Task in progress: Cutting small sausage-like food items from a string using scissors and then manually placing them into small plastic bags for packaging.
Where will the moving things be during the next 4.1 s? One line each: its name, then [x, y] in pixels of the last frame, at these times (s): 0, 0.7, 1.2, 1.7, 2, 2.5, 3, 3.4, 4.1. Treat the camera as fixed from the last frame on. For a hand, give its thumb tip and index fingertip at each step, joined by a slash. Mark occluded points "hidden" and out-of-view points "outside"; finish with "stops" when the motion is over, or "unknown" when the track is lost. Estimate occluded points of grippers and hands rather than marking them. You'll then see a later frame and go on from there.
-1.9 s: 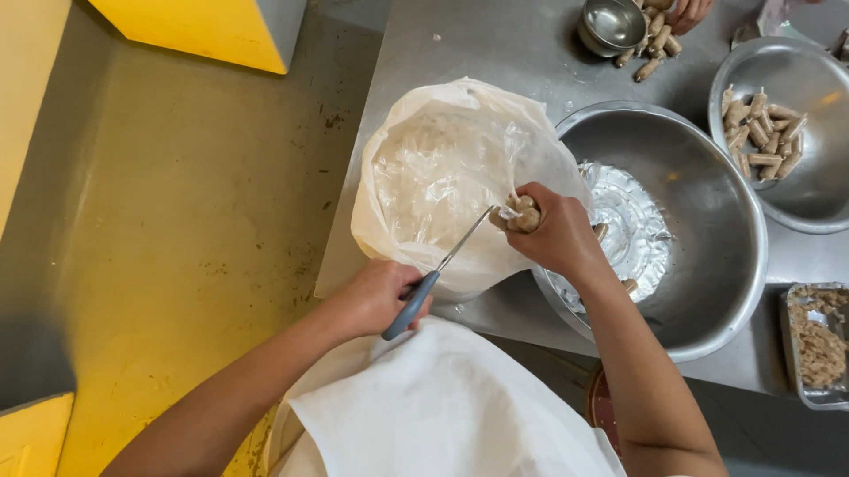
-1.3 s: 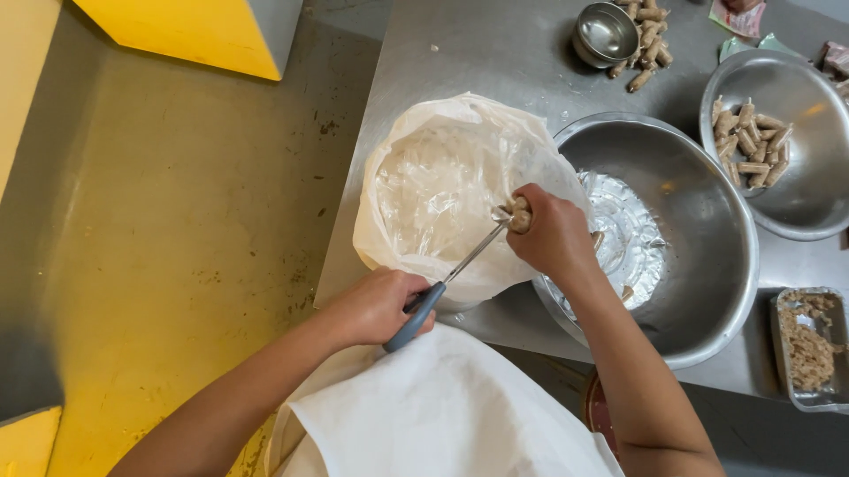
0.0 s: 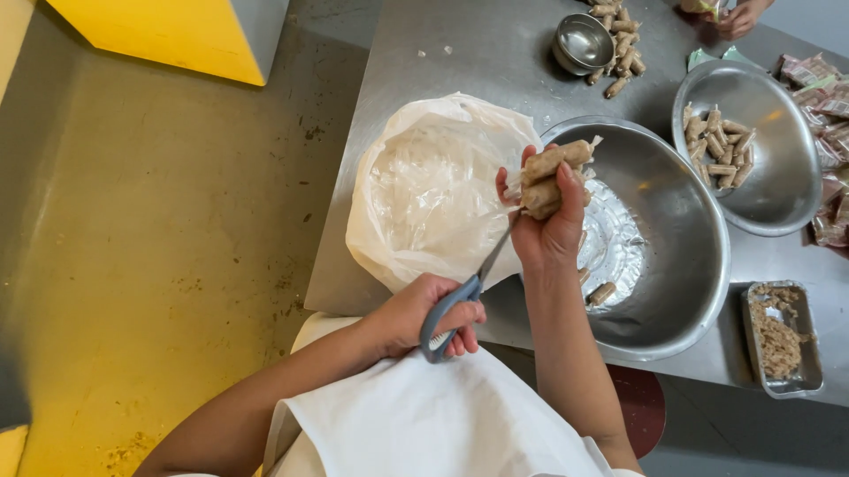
grey-blue handled scissors: [474, 282] [470, 280] [464, 282] [460, 281] [457, 285] [456, 286] [458, 275] [448, 276] [477, 261]
bunch of small sausages: [552, 179] [543, 189] [543, 197] [537, 204] [543, 206] [536, 211] [535, 215] [574, 218] hidden
left hand: [482, 311]/[482, 322] [479, 316]/[477, 319] [470, 315]/[474, 328] [464, 315]/[469, 326] [459, 318]/[464, 332] [459, 319]/[467, 331] [461, 309]/[468, 324] [457, 297]/[457, 318] [487, 284]/[489, 296]
right hand: [563, 167]/[552, 150] [557, 173]/[544, 161] [553, 183]/[546, 169] [544, 190]/[540, 177] [552, 195]/[551, 184] [544, 195]/[544, 189] [539, 203]/[538, 189] [566, 208]/[561, 199] [593, 289]/[597, 295]

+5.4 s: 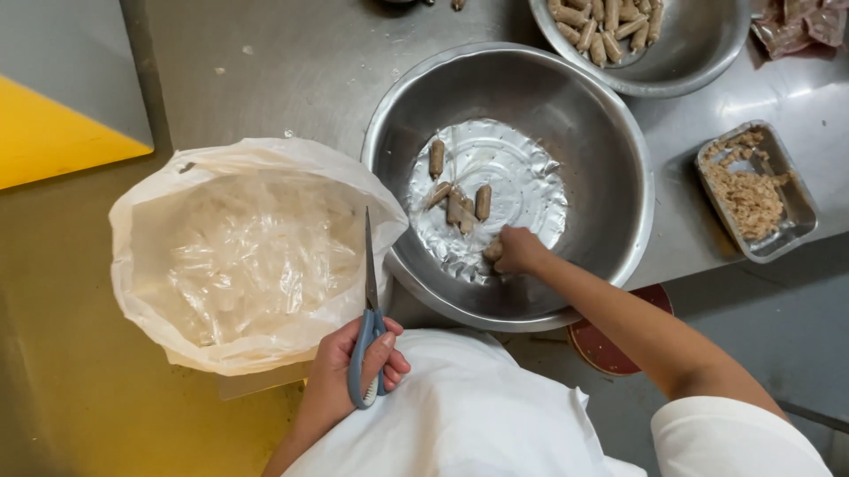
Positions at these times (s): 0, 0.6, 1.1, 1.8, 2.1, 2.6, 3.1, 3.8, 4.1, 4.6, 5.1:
grey-blue handled scissors: [371, 314] [361, 322] [307, 351] [242, 360] [240, 361] [247, 362] [244, 366] [217, 385] [223, 369] [204, 431] [220, 396]
bunch of small sausages: [495, 249] [470, 203] [498, 187] [341, 242] [321, 247] [329, 241] [333, 239] [320, 253] [325, 255] [294, 200] [332, 195]
left hand: [393, 333]/[402, 338] [383, 341]/[392, 343] [327, 383]/[334, 369] [250, 404]/[245, 404] [245, 411]/[245, 397] [248, 411]/[254, 393] [243, 418]/[256, 404] [224, 423]/[244, 424] [233, 396]/[250, 402] outside [230, 436]/[255, 440]
right hand: [501, 267]/[505, 243] [473, 223]/[482, 188] [496, 205]/[510, 194] [322, 287]/[309, 236] [302, 294]/[290, 249] [326, 263]/[305, 234] [334, 253]/[313, 230] [321, 253]/[291, 238] [330, 257]/[297, 242] [239, 222]/[247, 175] [297, 208]/[294, 169]

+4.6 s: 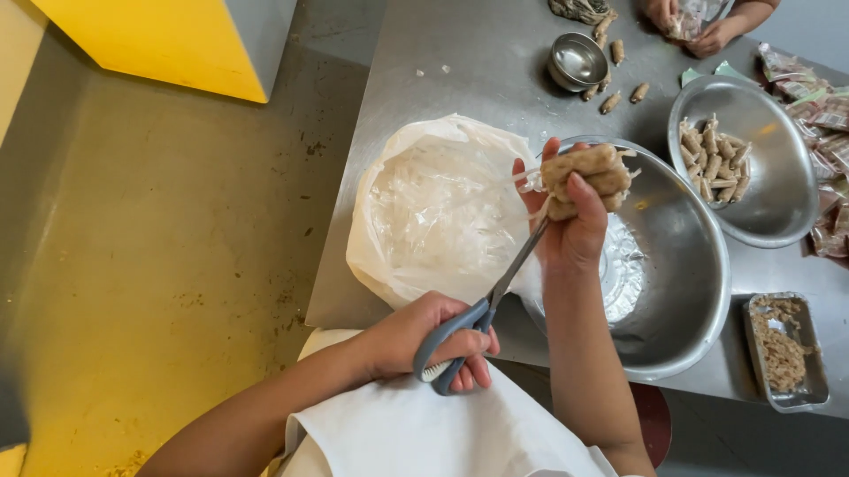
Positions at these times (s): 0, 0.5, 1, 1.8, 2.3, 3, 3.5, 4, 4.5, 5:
grey-blue handled scissors: [488, 305] [472, 292] [471, 292] [463, 293] [460, 293] [460, 293] [455, 277] [453, 270] [465, 254] [462, 260]
bunch of small sausages: [584, 182] [583, 192] [563, 198] [540, 218] [537, 221] [537, 228] [584, 223] hidden hidden hidden
small bunch of sausages: hidden hidden hidden hidden hidden hidden hidden [548, 221] [546, 216] [528, 242]
left hand: [487, 341]/[489, 358] [477, 323]/[480, 337] [479, 327]/[479, 330] [472, 321]/[472, 330] [470, 320]/[471, 328] [471, 315]/[472, 327] [467, 296]/[469, 309] [466, 292]/[468, 303] [479, 274]/[481, 285] [477, 278]/[479, 288]
right hand: [571, 177]/[581, 152] [573, 188]/[588, 163] [559, 192]/[560, 175] [532, 200]/[539, 205] [525, 202]/[535, 210] [516, 216]/[532, 240] [564, 210]/[578, 243] [575, 226]/[588, 216] [548, 208]/[563, 213] [548, 251]/[533, 238]

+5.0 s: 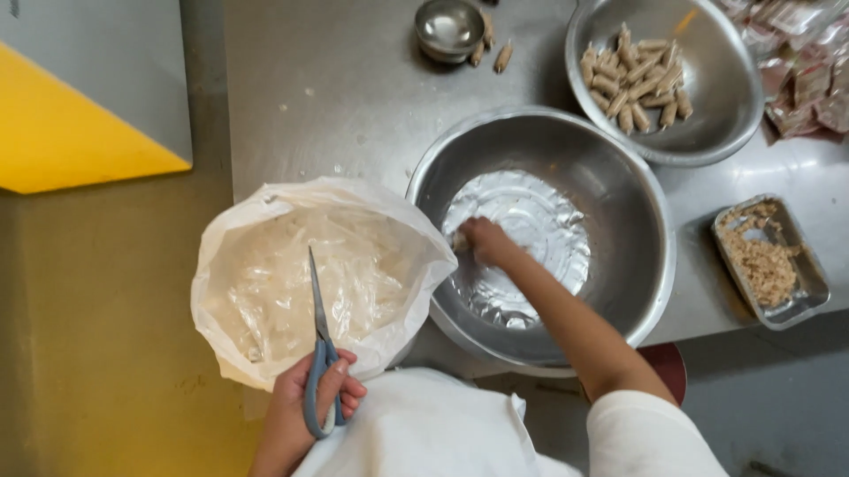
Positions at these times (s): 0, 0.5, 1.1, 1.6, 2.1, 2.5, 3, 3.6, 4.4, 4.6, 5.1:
grey-blue handled scissors: [324, 343] [354, 369] [307, 366] [310, 373] [294, 361] [285, 380] [347, 378] [337, 361] [284, 370] [256, 379] [244, 347]
small bunch of sausages: [460, 240] [433, 219] [375, 281] [373, 286] [346, 280] [349, 263] [372, 232] [378, 241] [681, 68] hidden hidden
left hand: [344, 359]/[355, 364] [350, 421]/[346, 411] [303, 419]/[295, 424] [289, 435]/[294, 428] [275, 432]/[284, 422] [273, 448]/[290, 431] [334, 441]/[350, 446] [328, 411]/[343, 418] [296, 407]/[303, 407] [271, 410]/[282, 404] [270, 384]/[274, 368]
right hand: [480, 245]/[461, 236] [411, 239]/[407, 210] [369, 311]/[371, 294] [361, 316]/[365, 303] [331, 321]/[336, 300] [323, 290]/[332, 286] [366, 231]/[341, 193] [372, 237]/[350, 202] [733, 54]/[795, 54] [757, 175]/[802, 167] [635, 331]/[660, 342]

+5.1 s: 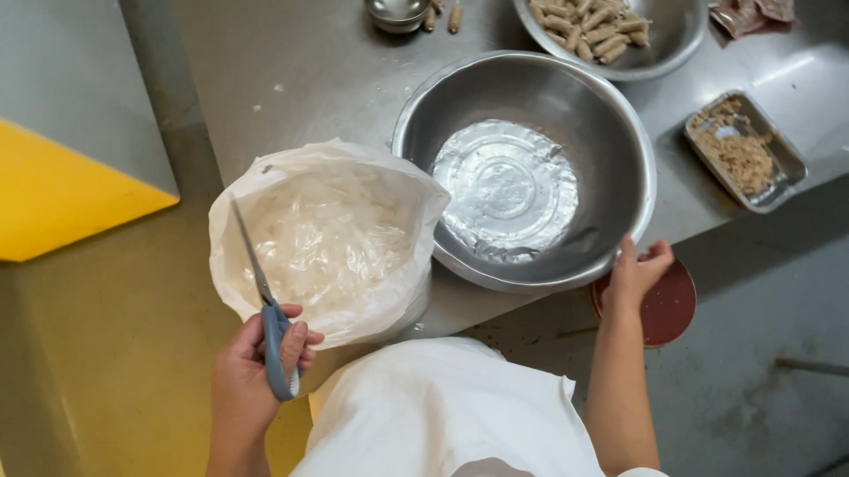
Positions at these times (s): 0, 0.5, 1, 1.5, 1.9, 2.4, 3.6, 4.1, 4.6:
grey-blue handled scissors: [271, 307] [281, 295] [360, 316] [485, 308] [497, 235] [500, 231] [496, 219] stops
large steel mixing bowl: [524, 172] [536, 196] [645, 329] outside outside outside hidden hidden hidden
round dark red stool: [646, 301] [646, 301] [646, 301] [646, 301] [646, 301] [646, 301] [646, 301] [656, 284] [716, 324]
left hand: [302, 327]/[302, 316] [315, 340]/[289, 305] [386, 383]/[393, 329] [519, 343]/[517, 312] [540, 257]/[538, 242] [551, 256]/[549, 238] [518, 351]/[520, 347] [530, 414]/[528, 422] [526, 336]/[517, 326]
right hand: [630, 238]/[657, 244] [590, 288]/[604, 284] [670, 460]/[685, 475] outside outside outside [707, 344]/[692, 345] [719, 333]/[681, 329] [759, 325]/[748, 321]

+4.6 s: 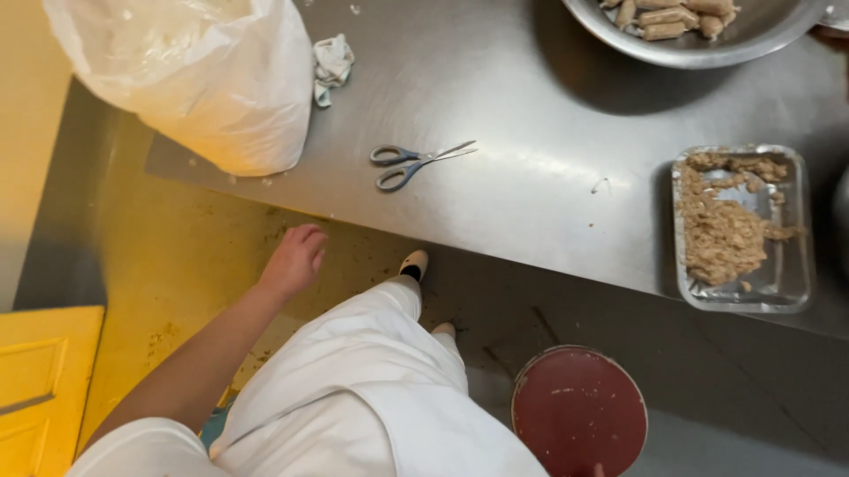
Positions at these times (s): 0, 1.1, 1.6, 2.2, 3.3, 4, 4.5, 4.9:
steel bowl of cut sausages: [692, 16] [692, 16] [692, 16] [692, 16] outside outside outside outside
round dark red stool: [578, 413] hidden hidden hidden hidden hidden [654, 326] [654, 326]
pink and green plastic packaging bag: hidden outside outside outside [506, 95] [506, 95] [506, 95] [511, 100]
left hand: [320, 255]/[324, 243] [495, 92]/[501, 73] unknown
right hand: [616, 445]/[615, 436] outside outside outside [639, 23]/[647, 14] [617, 31]/[640, 17] [518, 107]/[518, 86] [513, 116]/[509, 114]

